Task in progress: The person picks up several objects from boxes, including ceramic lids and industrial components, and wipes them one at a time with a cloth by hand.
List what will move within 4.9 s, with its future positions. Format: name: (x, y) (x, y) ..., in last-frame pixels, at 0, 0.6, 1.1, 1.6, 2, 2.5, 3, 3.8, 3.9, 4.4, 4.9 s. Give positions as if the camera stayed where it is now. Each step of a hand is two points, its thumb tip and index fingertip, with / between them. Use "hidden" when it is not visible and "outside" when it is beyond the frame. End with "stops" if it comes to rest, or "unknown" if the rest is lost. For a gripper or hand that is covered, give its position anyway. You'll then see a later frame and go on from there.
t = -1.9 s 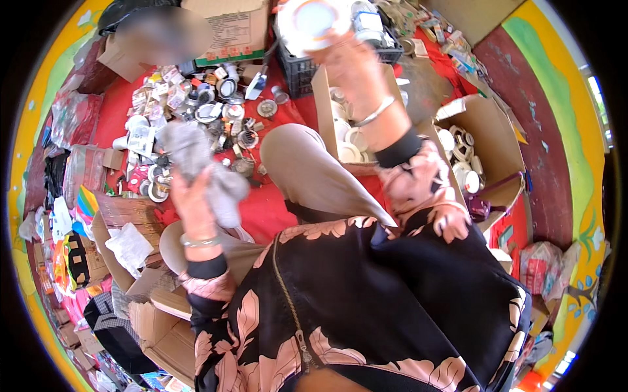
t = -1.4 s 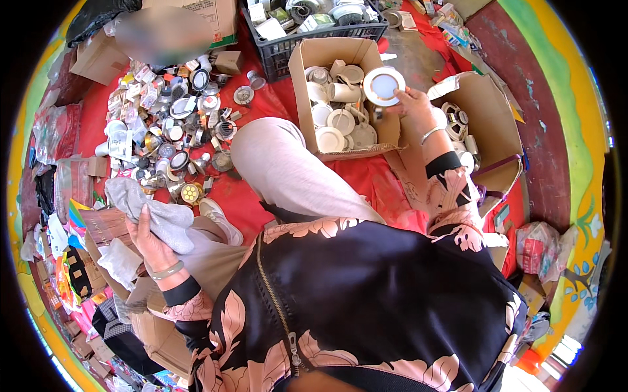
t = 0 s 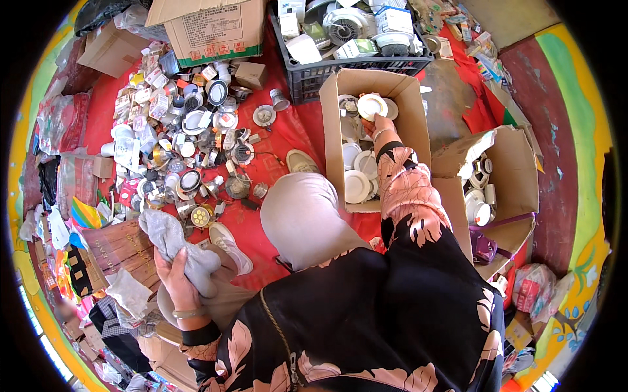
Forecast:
grey cloth: (182, 250) (183, 246) (182, 244) (180, 246) (178, 249) (174, 241) (169, 258) (288, 241) (291, 244) (233, 245) (226, 245)
white round downlight: (372, 106) (367, 108) (347, 100) (355, 111) (349, 109) (357, 105) (351, 110) (333, 126) stops
left hand: (182, 250)/(167, 232) (187, 250)/(172, 231) (187, 249)/(172, 232) (186, 252)/(171, 234) (185, 255)/(171, 238) (189, 255)/(170, 236) (160, 256)/(151, 244) (226, 206)/(233, 203) (227, 202)/(234, 199) (221, 191)/(227, 187) (230, 190)/(231, 190)
right hand: (375, 113)/(372, 114) (374, 112)/(374, 118) (349, 107)/(348, 112) (362, 116)/(357, 123) (360, 110)/(368, 116) (347, 125)/(351, 124) (282, 89)/(279, 77) (261, 234)/(258, 229) (261, 236)/(258, 232) (243, 241)/(234, 236) (236, 241)/(229, 236)

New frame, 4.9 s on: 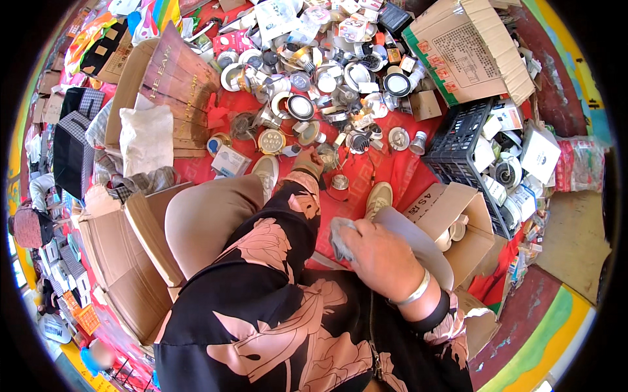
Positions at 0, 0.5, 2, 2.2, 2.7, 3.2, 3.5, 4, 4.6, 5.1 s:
grey cloth: (341, 238) (339, 239) (416, 165) (408, 165) (464, 176) (306, 141) (358, 181) (340, 225) (392, 172) (362, 228)
gold-rimmed downlight with blue clips: (308, 132) (308, 129) (326, 100) (317, 113) (292, 162) (319, 148) (336, 191) (343, 178) (341, 212) (319, 165)
left hand: (310, 147)/(312, 149) (305, 129)/(314, 131) (292, 84)/(348, 69) (290, 82)/(353, 69) (224, 89)/(318, 59) (247, 97)/(332, 73) (271, 104)/(352, 83) (274, 107)/(353, 92) (270, 107)/(373, 90) (241, 84)/(331, 63)
right hand: (356, 247)/(354, 236) (354, 253)/(350, 236) (486, 171)/(453, 137) (478, 162)/(446, 131) (502, 208)/(522, 166) (331, 169)/(315, 133) (391, 197)/(375, 170) (342, 205)/(326, 174) (396, 163)/(402, 115) (383, 221)/(371, 202)

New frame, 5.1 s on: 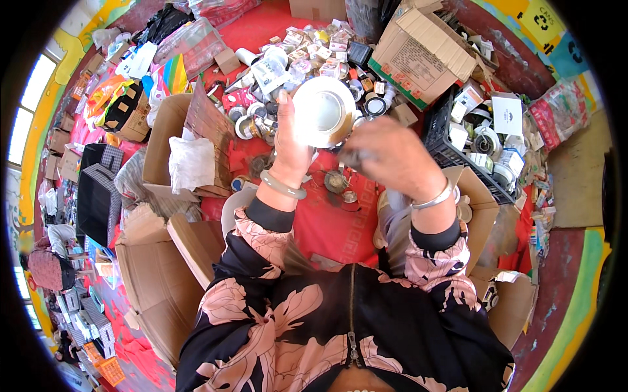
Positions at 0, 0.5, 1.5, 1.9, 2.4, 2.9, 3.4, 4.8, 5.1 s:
grey cloth: (357, 157) (351, 124) (359, 109) (373, 117) (373, 111) (350, 152) (328, 198) (424, 133) (390, 118)
gold-rimmed downlight with blue clips: (324, 112) (335, 113) (321, 104) (323, 102) (325, 99) (336, 121) (298, 104) (330, 98) (349, 113)
left hand: (281, 95)/(320, 83) (302, 103)/(334, 90) (291, 101)/(324, 91) (324, 107)/(348, 98) (302, 103)/(323, 92) (305, 99)/(331, 91) (283, 95)/(301, 89) (316, 108)/(325, 87) (335, 118)/(338, 96)
right hand: (367, 148)/(357, 140) (344, 127)/(353, 104) (323, 155)/(304, 123) (337, 120)/(335, 93) (325, 142)/(317, 113) (359, 111)/(360, 88) (329, 167)/(317, 162) (450, 96)/(436, 88) (411, 104)/(411, 79)

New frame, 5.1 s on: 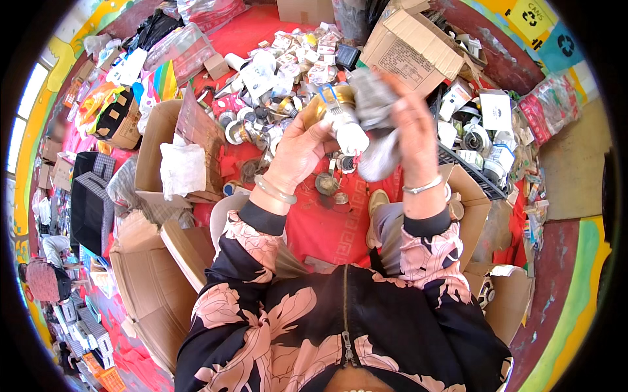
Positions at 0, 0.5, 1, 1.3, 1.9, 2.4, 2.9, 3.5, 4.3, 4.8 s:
grey cloth: (376, 118) (375, 132) (373, 147) (370, 133) (393, 115) (352, 124) (406, 120) (365, 139) (348, 121) (398, 127)
gold-rimmed downlight with blue clips: (336, 115) (337, 130) (342, 158) (341, 138) (329, 121) (331, 128) (323, 117) (330, 121) (323, 106) (328, 126)
left hand: (321, 121)/(324, 98) (333, 145)/(338, 111) (343, 157)/(352, 148) (321, 123)/(340, 114) (298, 112)/(315, 101) (304, 114)/(321, 104) (294, 114)/(312, 99) (301, 112)/(319, 100) (314, 118)/(329, 107) (312, 111)/(324, 102)
right hand: (396, 104)/(395, 78) (374, 127)/(369, 96) (371, 141)/(358, 115) (372, 127)/(363, 101) (407, 119)/(403, 89) (373, 139)/(349, 125) (421, 115)/(425, 85) (367, 128)/(355, 105) (351, 122)/(347, 98) (416, 104)/(418, 82)

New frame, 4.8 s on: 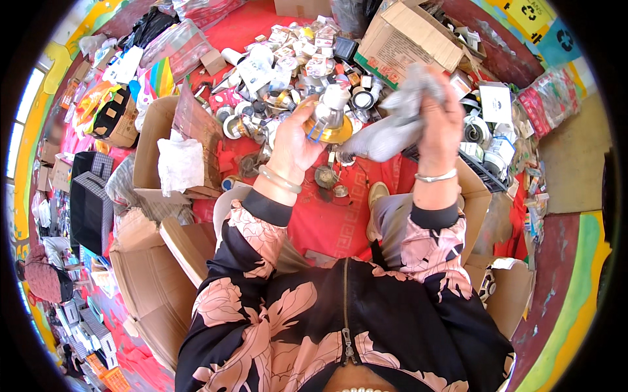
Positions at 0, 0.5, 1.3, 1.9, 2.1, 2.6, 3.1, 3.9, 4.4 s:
grey cloth: (400, 118) (360, 146) (392, 110) (378, 130) (379, 132) (370, 136) (364, 129) (342, 102) (366, 122)
gold-rimmed downlight with blue clips: (329, 118) (336, 113) (318, 102) (342, 118) (341, 116) (313, 103) (316, 104) (310, 102) (306, 101)
left hand: (312, 102)/(324, 93) (312, 104)/(325, 91) (292, 97)/(311, 87) (318, 102)/(339, 93) (316, 101)/(337, 93) (291, 99)/(306, 88) (299, 101)/(310, 91) (296, 102)/(309, 94) (286, 95)/(299, 85)
right hand: (418, 95)/(420, 72) (363, 108)/(360, 91) (403, 91)/(406, 75) (377, 114)/(372, 94) (378, 114)/(370, 96) (371, 107)/(368, 97) (364, 111)/(363, 92) (349, 118)/(344, 98) (372, 104)/(367, 90)

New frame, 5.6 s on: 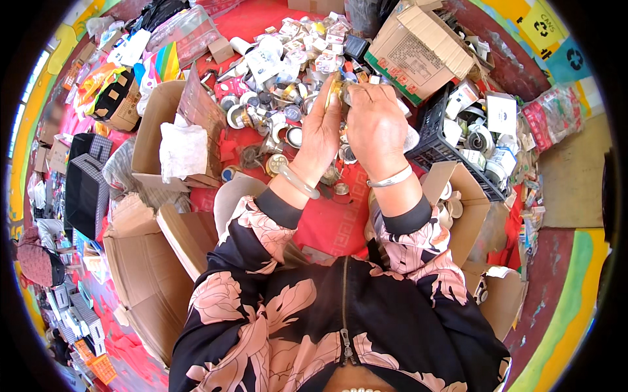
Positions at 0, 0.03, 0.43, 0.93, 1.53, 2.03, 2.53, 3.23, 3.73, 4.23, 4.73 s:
grey cloth: (404, 135) (405, 135) (401, 117) (419, 113) (365, 105) (371, 126) (378, 134) (411, 123) (410, 143) (384, 127) (372, 154)
gold-rimmed downlight with blue clips: (336, 93) (336, 93) (326, 91) (320, 94) (333, 102) (338, 103) (351, 106) (325, 90) (328, 95) (351, 110) (357, 118)
left hand: (337, 98)/(339, 77) (338, 99)/(339, 76) (321, 94)/(330, 82) (301, 88)/(312, 85) (316, 92)/(335, 86) (326, 97)/(340, 88) (338, 101)/(350, 94) (298, 86)/(319, 79) (301, 90)/(321, 78) (325, 95)/(342, 85) (338, 102)/(353, 90)
right hand: (360, 104)/(354, 87) (360, 104)/(352, 88) (348, 116)/(337, 102) (451, 84)/(453, 70) (372, 96)/(383, 75) (369, 107)/(380, 82) (392, 96)/(394, 84) (434, 98)/(422, 107) (431, 100)/(433, 117) (394, 102)/(386, 102) (383, 116)/(379, 107)

